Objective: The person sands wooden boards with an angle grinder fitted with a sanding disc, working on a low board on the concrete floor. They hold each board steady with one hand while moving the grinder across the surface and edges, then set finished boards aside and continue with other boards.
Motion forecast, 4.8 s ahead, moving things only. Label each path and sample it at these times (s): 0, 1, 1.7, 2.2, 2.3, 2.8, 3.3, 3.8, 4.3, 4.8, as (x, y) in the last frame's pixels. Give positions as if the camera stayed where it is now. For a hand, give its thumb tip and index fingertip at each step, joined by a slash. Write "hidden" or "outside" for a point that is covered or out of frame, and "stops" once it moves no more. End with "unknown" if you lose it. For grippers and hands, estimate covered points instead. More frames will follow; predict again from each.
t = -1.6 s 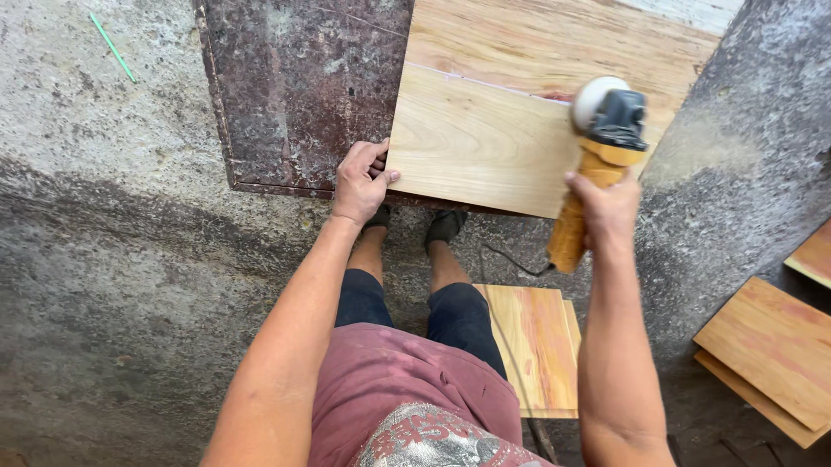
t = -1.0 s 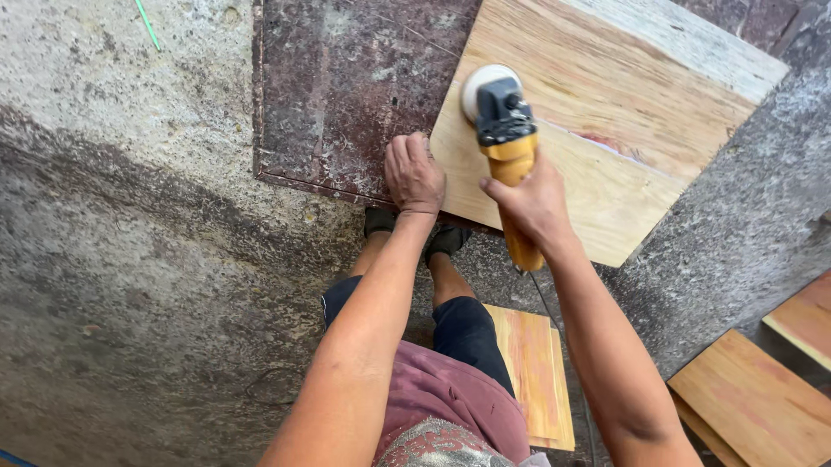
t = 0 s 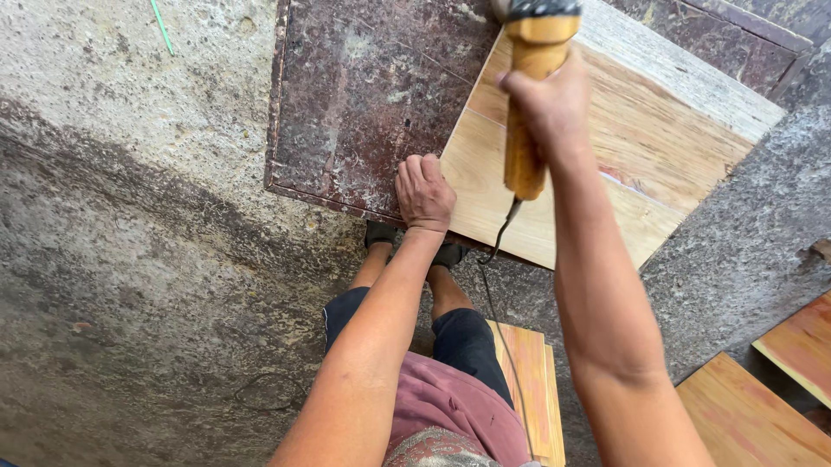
yellow angle grinder with sanding disc: (536, 65) (733, 183) (655, 181) (716, 145) (702, 154) (615, 259) (630, 222) (742, 78) (714, 138) (687, 225)
left hand: (435, 156)/(433, 148) (438, 155)/(436, 151) (600, 255)/(601, 177) (667, 205)/(692, 120) (642, 217)/(665, 131) (626, 131)/(738, 53) (546, 155)/(586, 21) (552, 162)/(585, 28) stops
right hand: (500, 77)/(532, 52) (705, 176)/(718, 173) (629, 169)/(642, 174) (694, 122)/(690, 142) (684, 132)/(679, 145) (602, 242)/(617, 247) (616, 205)/(630, 217) (732, 54)/(722, 78) (709, 108)/(709, 125) (678, 206)/(685, 212)

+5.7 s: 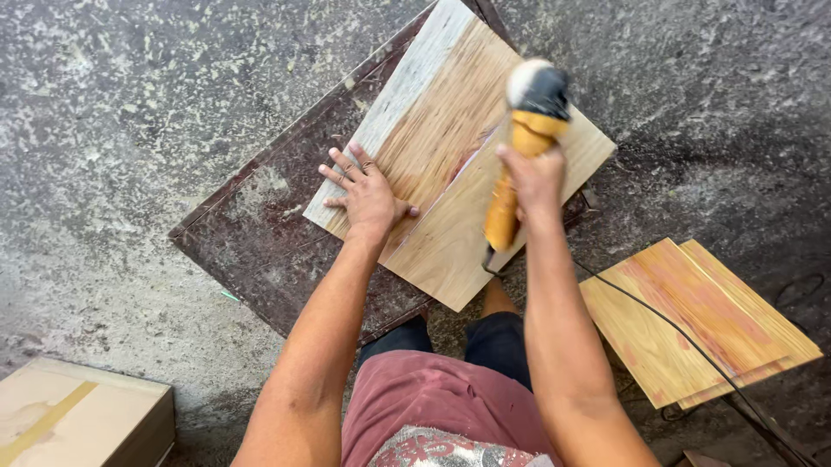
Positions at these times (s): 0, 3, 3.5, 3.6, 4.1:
yellow angle grinder with sanding disc: (528, 145) (594, 204) (506, 222) (504, 226) (406, 248)
pale wooden board with whitish edge strip: (457, 156) (445, 173) (444, 165) (442, 165) (421, 214)
left hand: (423, 213)/(347, 144) (399, 183)/(338, 180) (450, 276)/(458, 274) (444, 282)/(453, 282) (409, 295)/(343, 283)
right hand: (499, 144)/(520, 127) (567, 224)/(581, 195) (488, 244)/(499, 215) (488, 250)/(498, 222) (396, 272)/(401, 237)

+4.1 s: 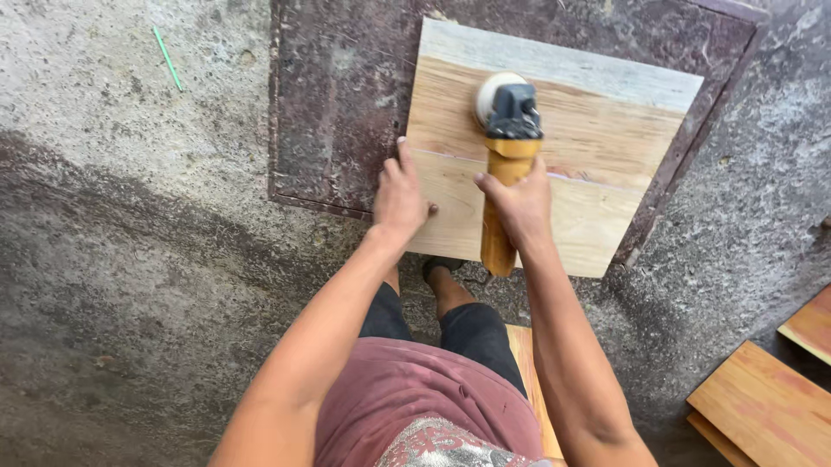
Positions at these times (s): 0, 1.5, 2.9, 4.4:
yellow angle grinder with sanding disc: (509, 163) (507, 118) (474, 138) (658, 135)
left hand: (436, 209)/(394, 140) (435, 205)/(398, 124) stops
right hand: (480, 175)/(509, 151) (476, 132)/(508, 109) (454, 160)/(482, 127) (627, 142)/(647, 127)

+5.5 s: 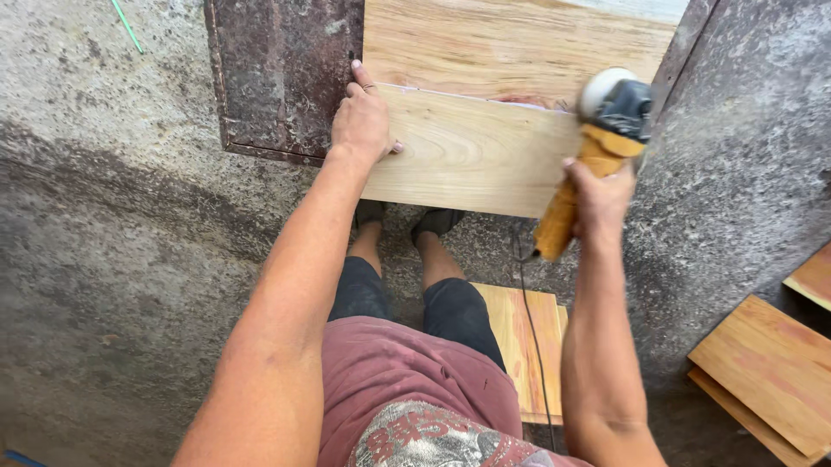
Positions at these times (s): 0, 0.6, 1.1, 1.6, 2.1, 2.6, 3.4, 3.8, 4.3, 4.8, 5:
yellow angle grinder with sanding disc: (597, 158) (602, 195) (567, 195) (482, 217) (489, 236) (545, 265) (546, 263) (527, 207) (605, 270) (725, 348) (725, 348)
pale wooden board with whitish edge strip: (500, 78) (504, 85) (500, 88) (490, 88) (489, 91) (485, 88) (488, 85) (493, 89) (494, 94) (575, 96) (538, 39)
left hand: (407, 151)/(347, 54) (405, 152)/(345, 56) (402, 153)/(343, 55) (407, 148)/(412, 37) (438, 154)/(444, 30) (433, 151)/(440, 31) (433, 151)/(435, 31) (438, 156)/(442, 40) (441, 212)/(462, 153) (451, 166)/(471, 146) (477, 35)/(466, 53)
right hand: (564, 160)/(590, 141) (565, 196)/(587, 182) (539, 199)/(565, 183) (464, 225)/(498, 207) (467, 244)/(496, 231) (517, 261)/(538, 249) (520, 257)/(542, 249) (503, 213)/(532, 201) (578, 268)/(603, 258) (687, 335)/(724, 333) (692, 336)/(728, 333)

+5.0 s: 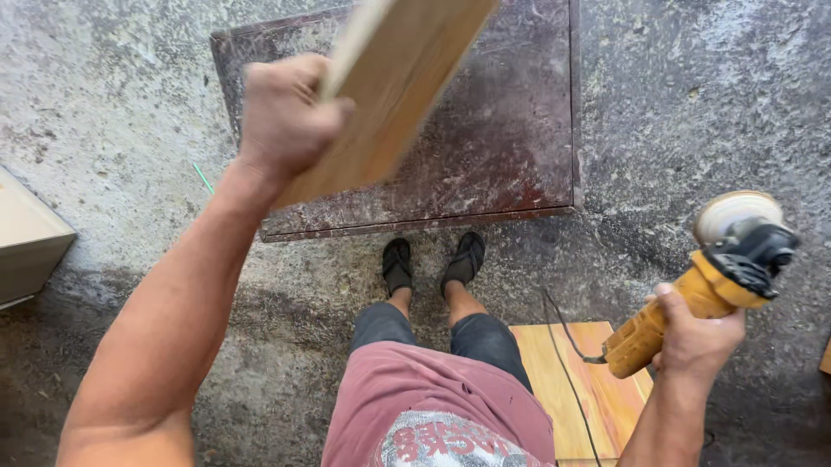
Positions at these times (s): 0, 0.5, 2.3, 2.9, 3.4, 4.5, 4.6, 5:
yellow angle grinder with sanding disc: (701, 288) (604, 256) (469, 271) (397, 290) (545, 260) (536, 267) (544, 267) (456, 297)
pale wooden board with whitish edge strip: (377, 91) (419, 135) (444, 169) (453, 173) (451, 168) (357, 151) (324, 138) (380, 155)
left hand: (338, 99)/(339, 111) (435, 221)/(433, 220) (373, 164)/(338, 139) (373, 166)/(338, 144) (369, 166)/(333, 139) (287, 210)/(272, 198) (258, 206)/(240, 188) (291, 240)/(277, 216)
right hand: (664, 285)/(701, 274) (570, 268)/(597, 246) (446, 279)/(472, 261) (386, 307)/(411, 287) (520, 265)/(541, 250) (510, 280)/(530, 256) (513, 287)/(534, 260) (429, 348)/(449, 307)

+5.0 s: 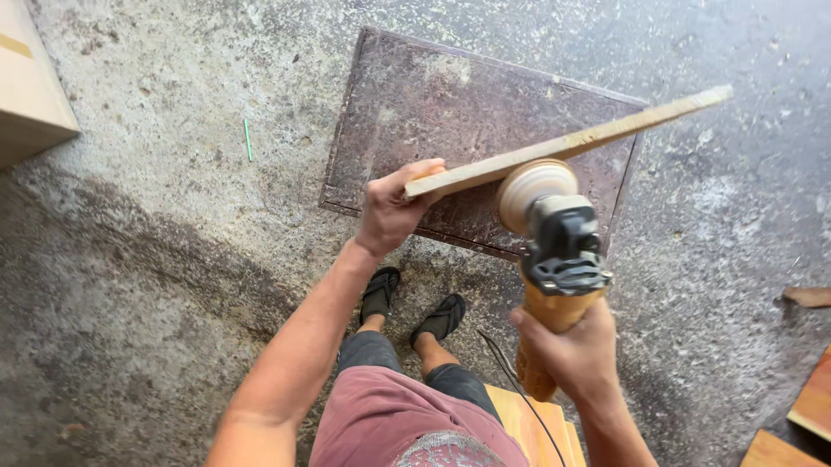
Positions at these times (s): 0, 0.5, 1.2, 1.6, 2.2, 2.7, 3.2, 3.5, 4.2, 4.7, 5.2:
yellow angle grinder with sanding disc: (556, 283) (460, 269) (713, 234) (731, 365) (468, 439) (595, 428) (803, 423) (731, 420) (612, 392) (684, 391) (477, 270)
pale wooden board with whitish edge strip: (558, 149) (553, 152) (537, 169) (547, 228) (518, 254) (517, 263) (527, 241) (470, 146) (461, 164) (577, 170) (516, 159)
left hand: (441, 189)/(439, 166) (445, 200)/(442, 173) (434, 199)/(440, 182) (450, 265)/(455, 242) (444, 295)/(455, 272) (437, 291)/(451, 274) (445, 272)/(453, 248) (405, 139)/(397, 143) (455, 245)/(478, 222) (479, 189)/(497, 166) (401, 182)/(403, 165)
right hand: (518, 319)/(541, 292) (439, 307)/(469, 267) (665, 250)/(691, 229) (676, 381)/(705, 357) outside/(475, 425) (560, 444)/(588, 418) (755, 415)/(777, 415) (692, 413)/(715, 405) (583, 395)/(608, 380) (629, 396)/(659, 375) (443, 308)/(484, 271)

